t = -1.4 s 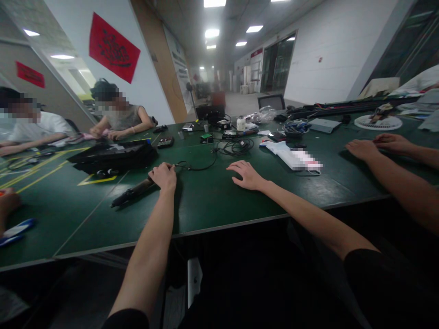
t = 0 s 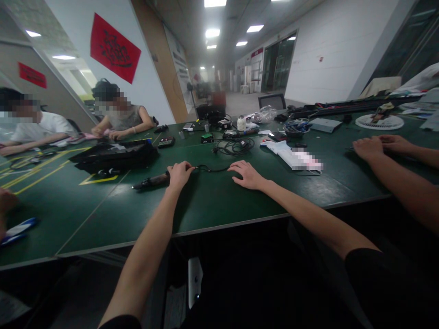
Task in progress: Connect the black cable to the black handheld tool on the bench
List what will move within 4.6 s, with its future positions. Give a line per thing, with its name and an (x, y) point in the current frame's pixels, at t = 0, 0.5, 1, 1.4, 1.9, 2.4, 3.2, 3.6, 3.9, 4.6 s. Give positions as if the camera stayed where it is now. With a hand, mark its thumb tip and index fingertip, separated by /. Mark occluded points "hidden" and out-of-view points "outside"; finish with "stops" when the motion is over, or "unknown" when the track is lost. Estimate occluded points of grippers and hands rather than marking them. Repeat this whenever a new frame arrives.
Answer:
black electric screwdriver: (160, 181) (204, 173) (196, 172) (184, 172) (183, 173) (186, 173) (202, 176) (203, 175) (202, 174) (200, 173)
left hand: (194, 167)/(192, 168) (233, 181)/(231, 179) (224, 173)/(224, 171) (212, 167)/(211, 166) (210, 170)/(211, 166) (215, 174)/(215, 171) (231, 182)/(232, 179) (232, 180)/(232, 177) (231, 177)/(231, 175) (228, 175)/(229, 172)
right hand: (234, 178)/(228, 171) (235, 181)/(232, 178) (235, 176)/(234, 171) (239, 172)/(233, 173) (240, 171)/(233, 171) (239, 171)/(237, 172) (237, 171)/(234, 170) (236, 174)/(235, 173) stops

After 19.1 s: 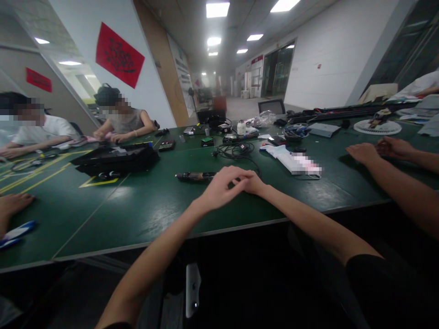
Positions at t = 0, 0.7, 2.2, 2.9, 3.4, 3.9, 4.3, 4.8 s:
left hand: (246, 183)/(252, 179) (229, 179)/(229, 178) stops

